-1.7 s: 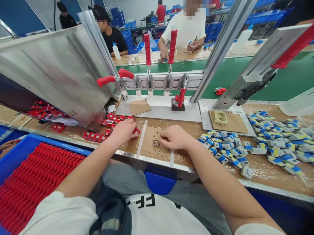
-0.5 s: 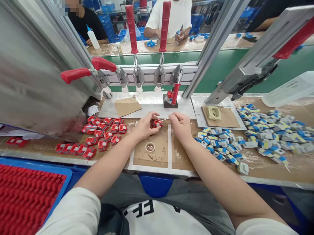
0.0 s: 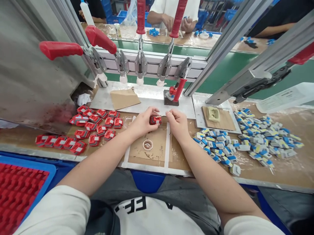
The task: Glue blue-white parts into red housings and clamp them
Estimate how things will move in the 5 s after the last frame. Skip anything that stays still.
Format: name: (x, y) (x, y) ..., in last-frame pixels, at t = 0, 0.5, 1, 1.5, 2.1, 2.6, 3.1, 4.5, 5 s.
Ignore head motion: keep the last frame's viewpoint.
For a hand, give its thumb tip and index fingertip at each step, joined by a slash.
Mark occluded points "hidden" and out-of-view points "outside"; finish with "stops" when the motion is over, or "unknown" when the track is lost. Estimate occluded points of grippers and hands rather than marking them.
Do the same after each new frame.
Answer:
red plastic housing: (155, 119) (155, 119) (155, 120) (154, 118) (154, 116) (156, 117) (157, 118) (154, 115) (156, 112)
thin glue applicator stick: (162, 116) (162, 116) (162, 116) (164, 116) (151, 142) (164, 116) (162, 116) (152, 139) (149, 142)
left hand: (157, 125)/(159, 113) (157, 125)/(159, 114) (158, 125)/(158, 114) (157, 124)/(157, 114) (157, 123)/(155, 113) (160, 123)/(155, 114) (161, 124)/(155, 115) (158, 121)/(153, 111) (161, 119)/(157, 106)
right hand: (166, 112)/(170, 121) (166, 112)/(171, 121) (166, 112)/(172, 120) (169, 112)/(174, 121) (152, 142)/(163, 143) (169, 112)/(173, 122) (166, 112)/(171, 122) (152, 134)/(162, 139) (191, 140)/(193, 137)

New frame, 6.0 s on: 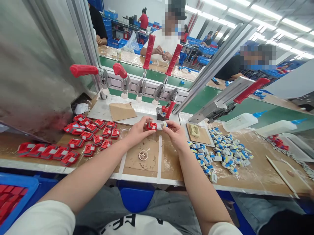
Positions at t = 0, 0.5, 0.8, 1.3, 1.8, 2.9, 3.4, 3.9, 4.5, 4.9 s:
red plastic housing: (152, 126) (154, 129) (155, 130) (154, 129) (162, 128) (168, 113) (165, 108) stops
blue-white plastic part: (164, 124) (158, 128) (157, 128) (157, 125) hidden hidden hidden hidden hidden hidden
small red-handled toggle clamp: (170, 110) (170, 110) (170, 110) (170, 110) (170, 110) (184, 103) (183, 107) (174, 112) (172, 110) (172, 110)
left hand: (155, 131)/(153, 121) (151, 132)/(156, 125) (151, 133)/(157, 126) (153, 132)/(158, 124) (162, 132)/(165, 124) (169, 118)/(168, 112) (167, 112)/(165, 107) (166, 113)/(164, 107) (125, 132)/(123, 127) (123, 138)/(123, 129)
right hand: (163, 128)/(164, 123) (158, 126)/(156, 126) (156, 126)/(158, 129) (157, 124)/(158, 130) (160, 125)/(156, 128) (192, 100)/(183, 97) (187, 103)/(177, 100) (172, 116)/(167, 114) (152, 137)/(157, 141) (145, 151)/(151, 154)

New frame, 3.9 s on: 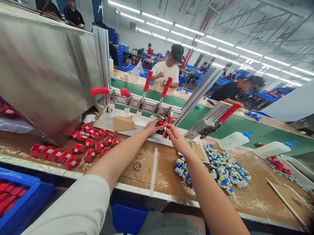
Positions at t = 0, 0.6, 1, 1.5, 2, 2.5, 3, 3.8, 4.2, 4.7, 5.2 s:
red plastic housing: hidden hidden (118, 140) (143, 142) (146, 143) stops
thin glue applicator stick: (140, 162) (140, 162) (140, 162) (145, 160) (153, 142) (152, 142) (153, 141) (144, 161) (147, 157) (151, 144) (152, 145)
left hand: (163, 127)/(162, 122) (124, 142)/(123, 136) (121, 147)/(122, 139) (148, 150)/(147, 141) (151, 152)/(148, 143) (151, 153)/(149, 143) (151, 153)/(148, 144) (149, 150)/(148, 142) (149, 151)/(148, 143) stops
right hand: (166, 129)/(162, 128) (147, 147)/(152, 152) (141, 161)/(146, 164) (147, 156)/(154, 158) (157, 140)/(160, 146) (156, 140)/(159, 146) (158, 139)/(162, 145) (147, 159)/(154, 160) (150, 152)/(156, 156) (155, 141)/(159, 147) (156, 142)/(160, 147)

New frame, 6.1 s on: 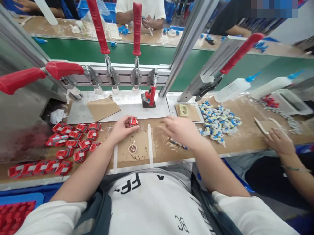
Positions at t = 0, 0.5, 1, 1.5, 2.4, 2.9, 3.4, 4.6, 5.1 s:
red plastic housing: (132, 121) (132, 123) (130, 115) (133, 115) (135, 121) (134, 111) (148, 98) (149, 96) (148, 93)
blue-white plastic part: hidden hidden (146, 112) (145, 111) (141, 120) (139, 111) hidden hidden hidden
small red-handled toggle clamp: (153, 96) (153, 96) (153, 96) (153, 96) (153, 96) (153, 96) (156, 96) (158, 94) (159, 94)
left hand: (140, 127)/(137, 119) (140, 130)/(136, 120) (140, 120)/(133, 110) (142, 119)/(135, 110) (140, 125)/(138, 116) (143, 115)/(139, 107) (148, 114)/(150, 102) (149, 102)/(153, 98) (149, 103)/(153, 98)
right hand: (159, 128)/(161, 127) (168, 135)/(167, 133) (149, 109)/(146, 108) (143, 115)/(141, 107) (140, 124)/(136, 115) (143, 118)/(140, 107) (154, 97)/(158, 97) (162, 102)/(160, 96) (162, 103)/(159, 97)

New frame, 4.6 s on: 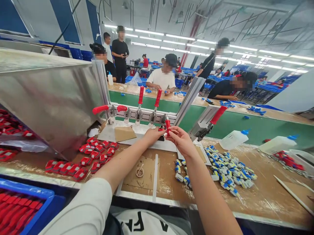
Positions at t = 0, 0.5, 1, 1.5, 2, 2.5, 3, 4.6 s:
left hand: (161, 134)/(164, 132) (160, 135)/(164, 132) (160, 133)/(163, 131) (160, 133)/(164, 132) (158, 133)/(163, 132) (157, 134)/(164, 133) (157, 134)/(164, 133) (151, 138)/(156, 137)
right hand: (170, 131)/(169, 129) (170, 132)/(169, 130) (170, 130)/(169, 128) (167, 132)/(166, 132) (164, 135)/(163, 136) (164, 136)/(162, 139) (164, 136)/(162, 139) (168, 132)/(165, 131)

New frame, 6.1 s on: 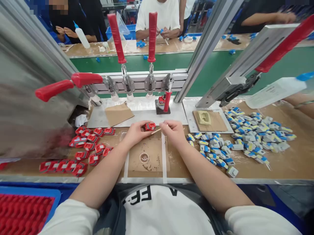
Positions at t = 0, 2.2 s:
thin glue applicator stick: (156, 131) (147, 155)

